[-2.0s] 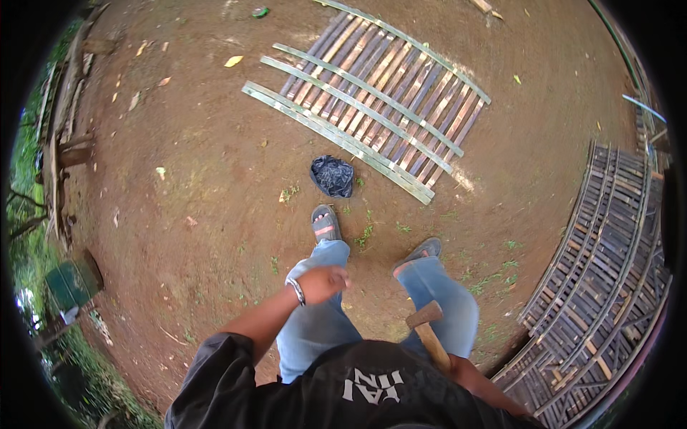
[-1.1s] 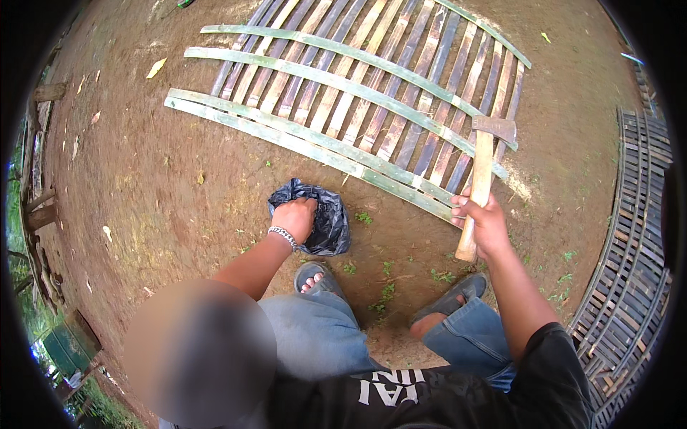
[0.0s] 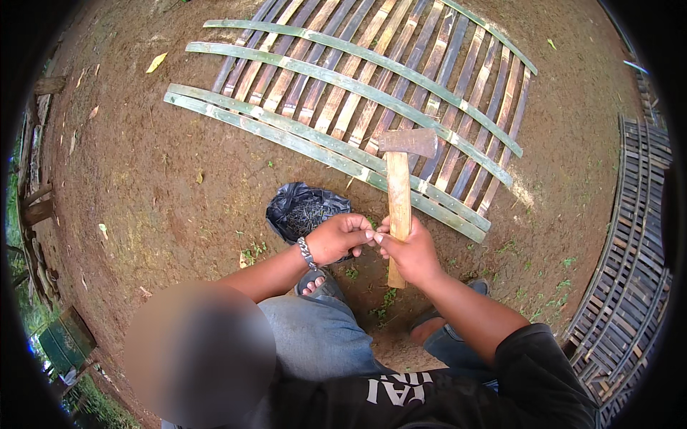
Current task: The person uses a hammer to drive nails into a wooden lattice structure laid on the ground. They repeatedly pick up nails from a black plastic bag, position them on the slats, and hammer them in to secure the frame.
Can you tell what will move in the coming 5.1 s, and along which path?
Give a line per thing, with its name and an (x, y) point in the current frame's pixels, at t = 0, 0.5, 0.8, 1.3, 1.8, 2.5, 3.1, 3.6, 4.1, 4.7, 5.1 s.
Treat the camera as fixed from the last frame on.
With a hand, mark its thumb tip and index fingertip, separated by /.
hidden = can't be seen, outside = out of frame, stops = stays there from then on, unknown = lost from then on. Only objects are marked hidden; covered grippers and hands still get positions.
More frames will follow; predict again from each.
hatchet with wooden handle: (399, 193) (403, 192) (434, 189) (431, 208) (419, 132) (406, 118) (412, 122) (417, 126) (402, 130) (430, 113) (435, 132)
small metal nail: (374, 234) (384, 236) (373, 171) (373, 95) stops
left hand: (374, 234)/(373, 239) (380, 242)/(383, 234) (376, 171)/(373, 168) (375, 100)/(373, 99) (375, 102)/(374, 102) (375, 102)/(374, 101) (376, 103)/(375, 102) (359, 82)/(353, 67) (369, 66)/(363, 47) stops
right hand: (377, 235)/(384, 222) (385, 236)/(391, 222) (406, 227)/(416, 214) (407, 244)/(415, 232) (418, 169)/(423, 150) (412, 154)/(417, 128) (416, 156)/(421, 130) (416, 167)/(422, 144) (413, 166)/(419, 144) (421, 154)/(429, 129) (415, 160)/(425, 138)

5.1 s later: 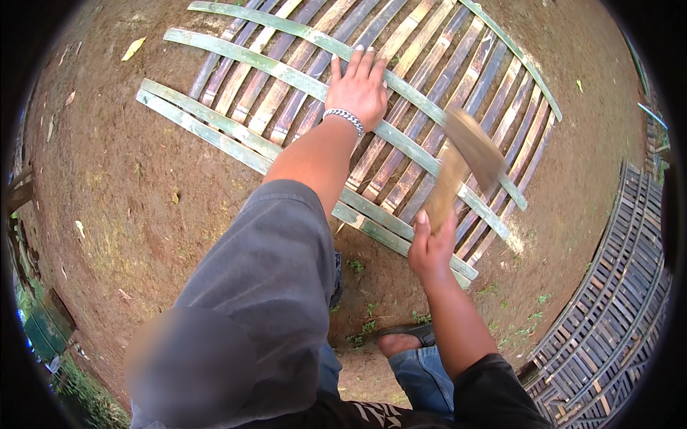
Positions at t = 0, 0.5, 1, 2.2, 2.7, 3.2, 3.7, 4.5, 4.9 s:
hatchet with wooden handle: (448, 184) (408, 176) (448, 233) (427, 264) (387, 244) (391, 243) (445, 258) (424, 207) (425, 179)
small metal nail: hidden hidden hidden hidden (360, 322) (369, 324) (414, 221) (416, 149) (414, 145)
left hand: (382, 80)/(382, 56) (383, 82)/(383, 58) (359, 79)/(354, 55) (290, 255)/(293, 246) (345, 291)/(346, 286) (356, 306)/(358, 303) (402, 196)/(396, 193) (401, 142)/(400, 142) (402, 143)/(401, 142)
right hand: (418, 212)/(434, 188) (415, 212)/(425, 188) (436, 271)/(451, 252) (404, 301)/(414, 288) (357, 298)/(372, 275) (364, 298)/(378, 274) (406, 298)/(425, 277) (411, 253)/(423, 233) (427, 222)/(439, 197)

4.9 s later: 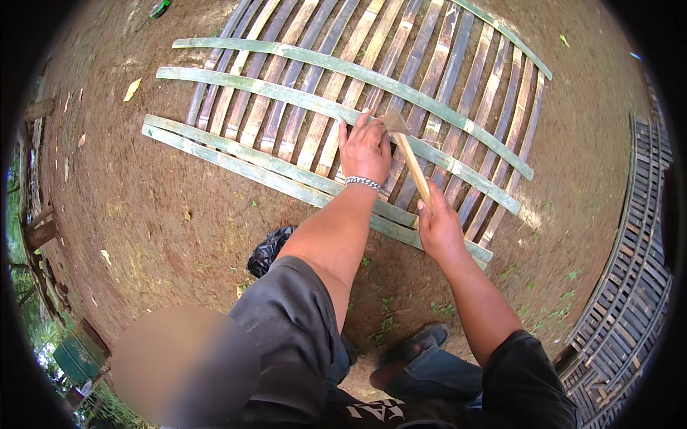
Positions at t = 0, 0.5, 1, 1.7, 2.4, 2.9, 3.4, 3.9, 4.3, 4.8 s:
hatchet with wooden handle: (412, 163) (424, 159) (418, 160) (431, 171) (435, 165) (443, 177) (429, 162) (451, 198) (433, 267) (428, 255)
left hand: (385, 133)/(383, 132) (386, 132)/(385, 132) (385, 132)/(385, 134) (362, 79)/(351, 60) (376, 79)/(366, 58) (378, 77)/(369, 56) (374, 80)/(366, 59) (373, 79)/(364, 58) (304, 230)/(304, 218) (302, 255)/(304, 246)
right hand: (423, 205)/(430, 178) (422, 204)/(433, 176) (424, 207)/(432, 179) (432, 221)/(443, 193) (433, 210)/(442, 182) (426, 211)/(437, 187) (429, 204)/(438, 180) (440, 243)/(454, 218) (427, 300)/(439, 283) (421, 292)/(428, 275)

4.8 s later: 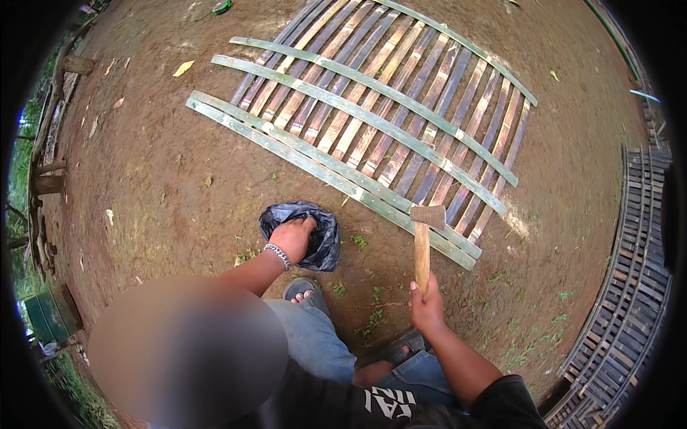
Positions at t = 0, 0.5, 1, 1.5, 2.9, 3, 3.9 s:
hatchet with wooden handle: (422, 250) (406, 227) (419, 219) (421, 224) (427, 170) (426, 170) (434, 167)
small metal nail: hidden (360, 238) (381, 252) (388, 260) (411, 142) stops
left hand: (306, 234)/(309, 227) (355, 241)/(353, 230) (382, 252)/(380, 244) (385, 259)/(386, 260) (407, 145)/(408, 145) stops
right hand: (413, 285)/(421, 271) (379, 268)/(391, 257) (379, 262)/(400, 243) (381, 262)/(404, 244) (426, 209)/(438, 190) (427, 206)/(437, 187) (429, 204)/(440, 185)

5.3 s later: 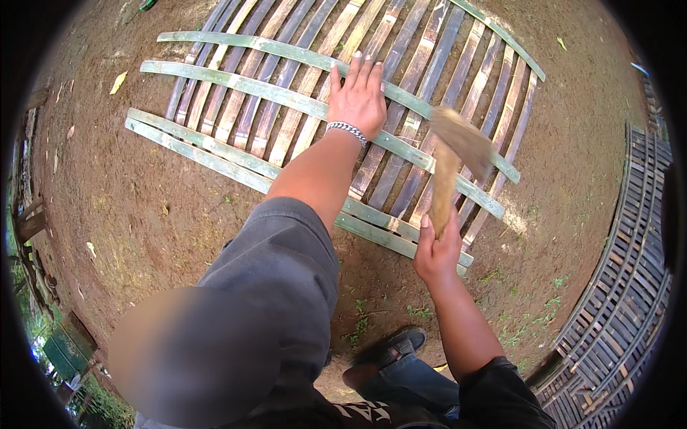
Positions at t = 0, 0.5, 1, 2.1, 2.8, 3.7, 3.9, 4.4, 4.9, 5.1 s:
hatchet with wooden handle: (444, 180) (411, 177) (430, 183) (414, 252) (400, 254) (463, 236) (480, 239) (489, 238) (470, 227) (460, 234)
small metal nail: hidden hidden hidden hidden hidden hidden hidden (258, 246) (382, 176) (402, 154)
left hand: (380, 86)/(378, 63) (377, 89)/(376, 65) (375, 88)/(376, 66) (277, 251)/(280, 244) (268, 255)/(267, 250) (254, 269)/(254, 262) (270, 261)/(269, 253) (258, 248)/(257, 241) (383, 178)/(380, 166) (399, 157)/(397, 149)
right hand: (421, 220)/(436, 194) (417, 216)/(430, 195) (415, 220)/(428, 196) (400, 291)/(413, 273) (388, 295)/(400, 278) (460, 282)/(465, 255) (468, 281)/(476, 257) (476, 280)/(484, 257) (451, 269)/(460, 245) (437, 276)/(448, 252)

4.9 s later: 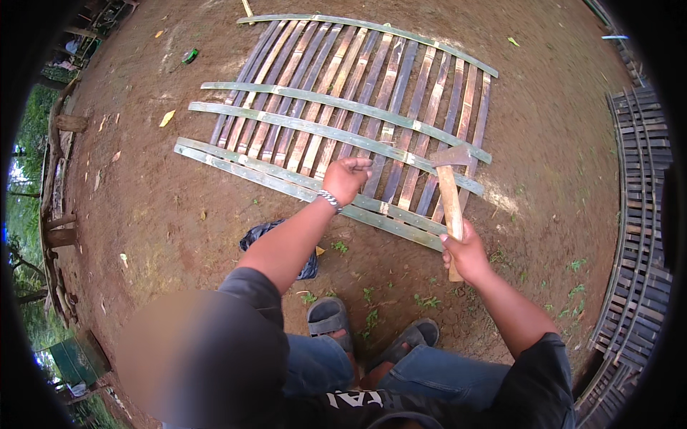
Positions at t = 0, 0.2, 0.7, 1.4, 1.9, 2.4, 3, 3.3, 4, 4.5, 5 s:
hatchet with wooden handle: (450, 199) (442, 207) (429, 220) (407, 171) (408, 173) (406, 171) (418, 177) (407, 175) (414, 174) (459, 174) (404, 176)
small metal nail: (368, 169) (383, 154) (384, 149) (388, 151) (386, 151) (387, 152) (391, 154) (391, 154) (391, 154) (391, 154) hidden
left hand: (370, 172)/(368, 165) (382, 158)/(381, 153) (385, 152)/(383, 151) (386, 153)/(385, 153) (386, 153)/(384, 153) (386, 153)/(385, 153) (368, 113)/(359, 98) (372, 117)/(365, 102) (372, 117)/(366, 102) unknown
right hand: (441, 239)/(447, 221) (429, 247)/(438, 229) (412, 256)/(422, 240) (412, 206)/(420, 186) (416, 207)/(423, 187) (418, 206)/(424, 188) (420, 212)/(429, 192) (416, 210)/(422, 189) (416, 205)/(426, 188) (423, 201)/(434, 185) (417, 207)/(424, 186)

